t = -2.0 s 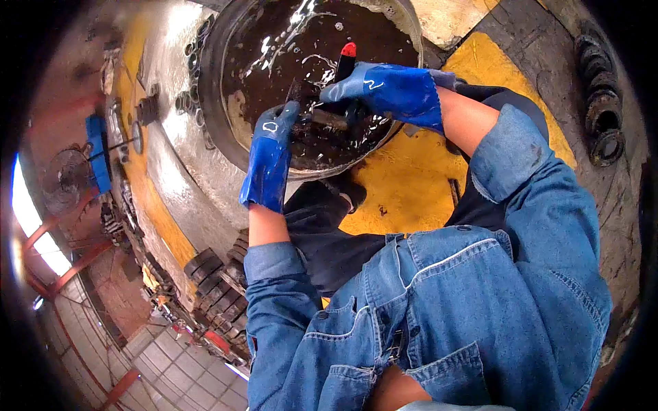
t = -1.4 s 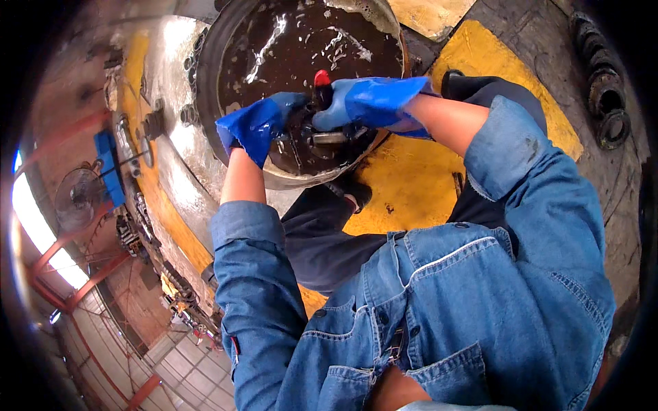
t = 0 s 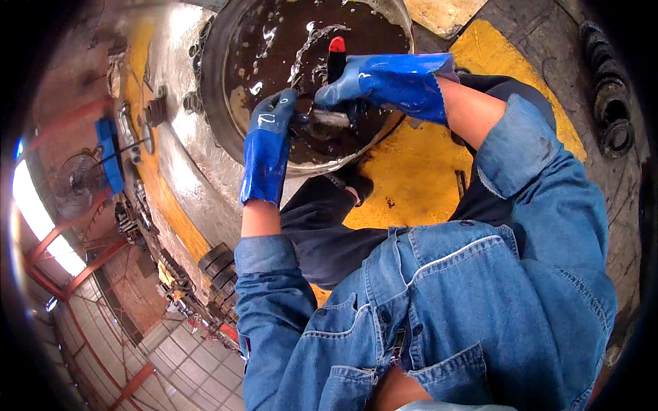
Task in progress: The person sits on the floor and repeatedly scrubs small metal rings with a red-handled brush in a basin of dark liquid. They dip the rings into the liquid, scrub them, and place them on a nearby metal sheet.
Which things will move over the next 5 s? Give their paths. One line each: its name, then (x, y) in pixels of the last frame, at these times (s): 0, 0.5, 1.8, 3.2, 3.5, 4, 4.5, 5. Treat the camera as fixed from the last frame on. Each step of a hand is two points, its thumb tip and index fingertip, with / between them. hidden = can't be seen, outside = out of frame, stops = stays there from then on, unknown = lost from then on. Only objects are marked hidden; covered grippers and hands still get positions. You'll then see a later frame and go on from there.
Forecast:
black paintbrush with red tip: (334, 87) (331, 91) (310, 69) (341, 58) (315, 51) (316, 61) (338, 87) (315, 58)
flat metal ring plate: (300, 108) (308, 107) (278, 116) (297, 108) (299, 100) (306, 113) (296, 110) (302, 117)
left hand: (290, 92)/(298, 98) (298, 83)/(307, 97) (295, 120)/(286, 106) (275, 105)/(275, 97) (271, 98)/(269, 87) (274, 100)/(277, 92) (273, 102)/(275, 94) (271, 106)/(270, 97)
right hand: (322, 106)/(331, 102) (327, 104)/(333, 98) (297, 86)/(297, 85) (321, 65)/(338, 64) (310, 45)/(302, 52) (307, 65)/(309, 78) (326, 85)/(327, 98) (307, 53)/(310, 72)

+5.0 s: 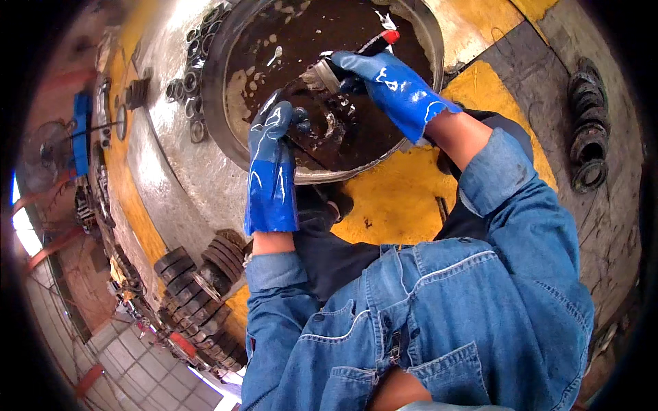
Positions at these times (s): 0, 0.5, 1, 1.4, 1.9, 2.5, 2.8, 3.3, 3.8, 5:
black paintbrush with red tip: (347, 64) (364, 110) (378, 104) (383, 99) (382, 100) (367, 109) stops
flat metal ring plate: (311, 121) (279, 110) (294, 106) (299, 98) (300, 101) (255, 122) (244, 125) (258, 115) (264, 117) (265, 118)
left hand: (284, 102)/(281, 94) (293, 112)/(268, 89) (303, 115)/(283, 88) (308, 108)/(289, 82) (308, 110)/(289, 84) (267, 121)/(249, 101) (259, 123)/(237, 104) (273, 124)/(256, 102) stops
right hand: (343, 57)/(337, 77) (362, 113)/(365, 108) (371, 107)/(375, 101) (376, 106)/(378, 98) (374, 106)/(378, 102) (366, 112)/(371, 104) stops

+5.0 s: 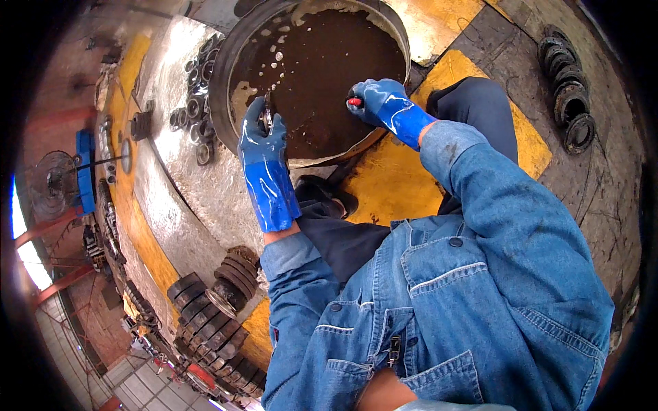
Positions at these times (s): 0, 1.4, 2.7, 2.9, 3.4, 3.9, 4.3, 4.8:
black paintbrush with red tip: (354, 102) (354, 101) (353, 101) (351, 101) (356, 109) (349, 110) (347, 51) (355, 30)
flat metal ring plate: (267, 115) (269, 114) (273, 115) (273, 116) (214, 67) hidden hidden hidden
left hand: (279, 116)/(261, 100) (281, 118)/(264, 104) (283, 118)/(268, 103) (286, 118)/(270, 102) (182, 64)/(191, 57) (299, 86)/(299, 87) (301, 76)/(294, 80) (280, 58)/(285, 60)
right hand: (353, 104)/(355, 98) (354, 107)/(357, 99) (354, 107)/(356, 99) (353, 105)/(357, 99) (356, 113)/(355, 103) (351, 111)/(352, 104) (344, 54)/(350, 56) (344, 32)/(346, 29)

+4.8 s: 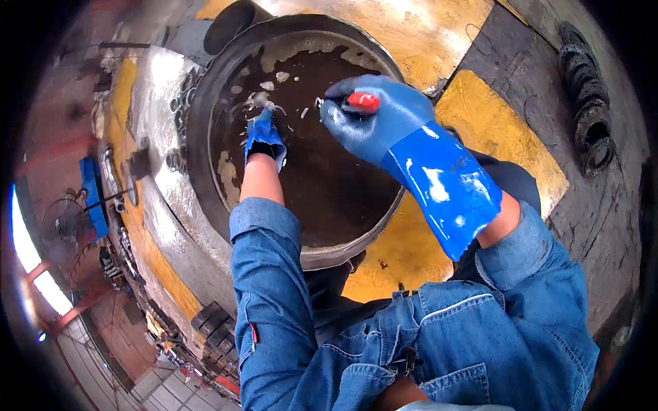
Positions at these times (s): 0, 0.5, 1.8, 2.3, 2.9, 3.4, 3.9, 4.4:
black paintbrush with red tip: (344, 104) (400, 54) (339, 90) (331, 194) (313, 173) (325, 185) (322, 202) (329, 191)
metal ring plate with square corner: hidden hidden (281, 136) (293, 193) (297, 190) (303, 186) (298, 184) (305, 188)
left hand: (265, 107)/(272, 107) (329, 85)/(324, 86) (260, 138)/(267, 137) (296, 192)/(293, 185) (292, 187)/(293, 183) (291, 185)/(289, 179) (292, 183)/(293, 180) (295, 180)/(295, 178)
right hand: (329, 113)/(333, 101) (366, 55)/(371, 61) (328, 102)/(338, 99) (330, 213)/(326, 210) (322, 193)/(321, 183) (318, 195)/(310, 194) (303, 202)/(307, 193) (324, 204)/(320, 201)

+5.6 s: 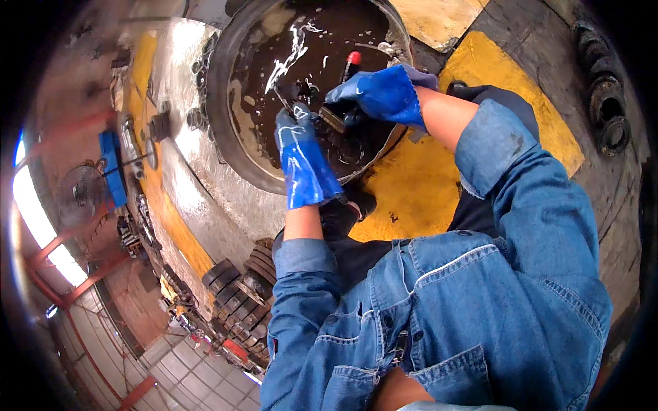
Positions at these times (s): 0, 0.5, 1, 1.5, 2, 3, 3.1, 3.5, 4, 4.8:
black paintbrush with red tip: (341, 95) (330, 109) (325, 115) (324, 123) (323, 120) (329, 129) (328, 128) (323, 118) (327, 110) (317, 110)
metal ring plate with square corner: (289, 104) (305, 128) (306, 135) (312, 135) (312, 131) (310, 142) (311, 141) (309, 140) (307, 154) (307, 157)
left hand: (306, 105)/(302, 111) (296, 111)/(302, 122) (303, 120)/(312, 122) (306, 125)/(309, 136) (328, 139)/(312, 143) (305, 114)/(309, 132) (304, 113)/(309, 132) (299, 130)/(310, 143) (281, 141)/(297, 146) (276, 133)/(305, 135)
right hand: (344, 106)/(330, 104) (323, 121)/(326, 115) (325, 130)/(329, 125) (330, 138)/(332, 127) (336, 136)/(338, 127) (326, 137)/(334, 132) (331, 143)/(337, 135) (323, 128)/(318, 119) (313, 123)/(322, 129) (308, 112)/(320, 121)

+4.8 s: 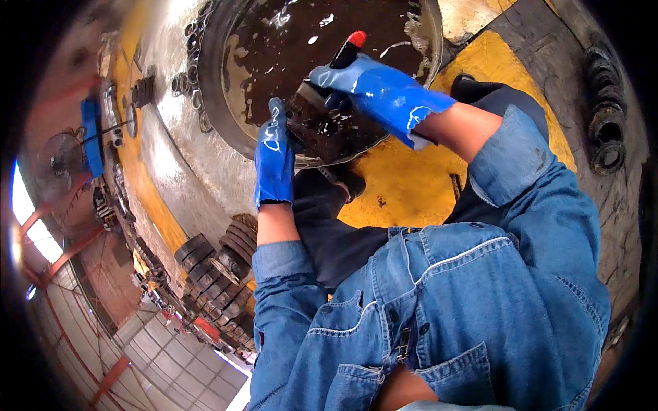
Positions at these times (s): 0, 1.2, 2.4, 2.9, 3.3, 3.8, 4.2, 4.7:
black paintbrush with red tip: (325, 79) (359, 58) (324, 79) (339, 89) (324, 60) (358, 59) (324, 121) (353, 99)
metal ring plate with square corner: (304, 129) (285, 101) (314, 134) (308, 118) (316, 119) stops
left hand: (273, 100)/(305, 106) (272, 104)/(272, 104) (296, 118)/(303, 115) (312, 110)/(321, 114) (285, 105)/(301, 101) (285, 102)/(303, 99) (283, 106)/(300, 101) (283, 107)/(305, 117)
right hand: (316, 79)/(325, 91) (350, 57)/(349, 61) (316, 98)/(328, 92) (326, 94)/(337, 93) (316, 60)/(323, 66) (340, 58)/(353, 63) (312, 130)/(305, 121) (356, 103)/(363, 97)

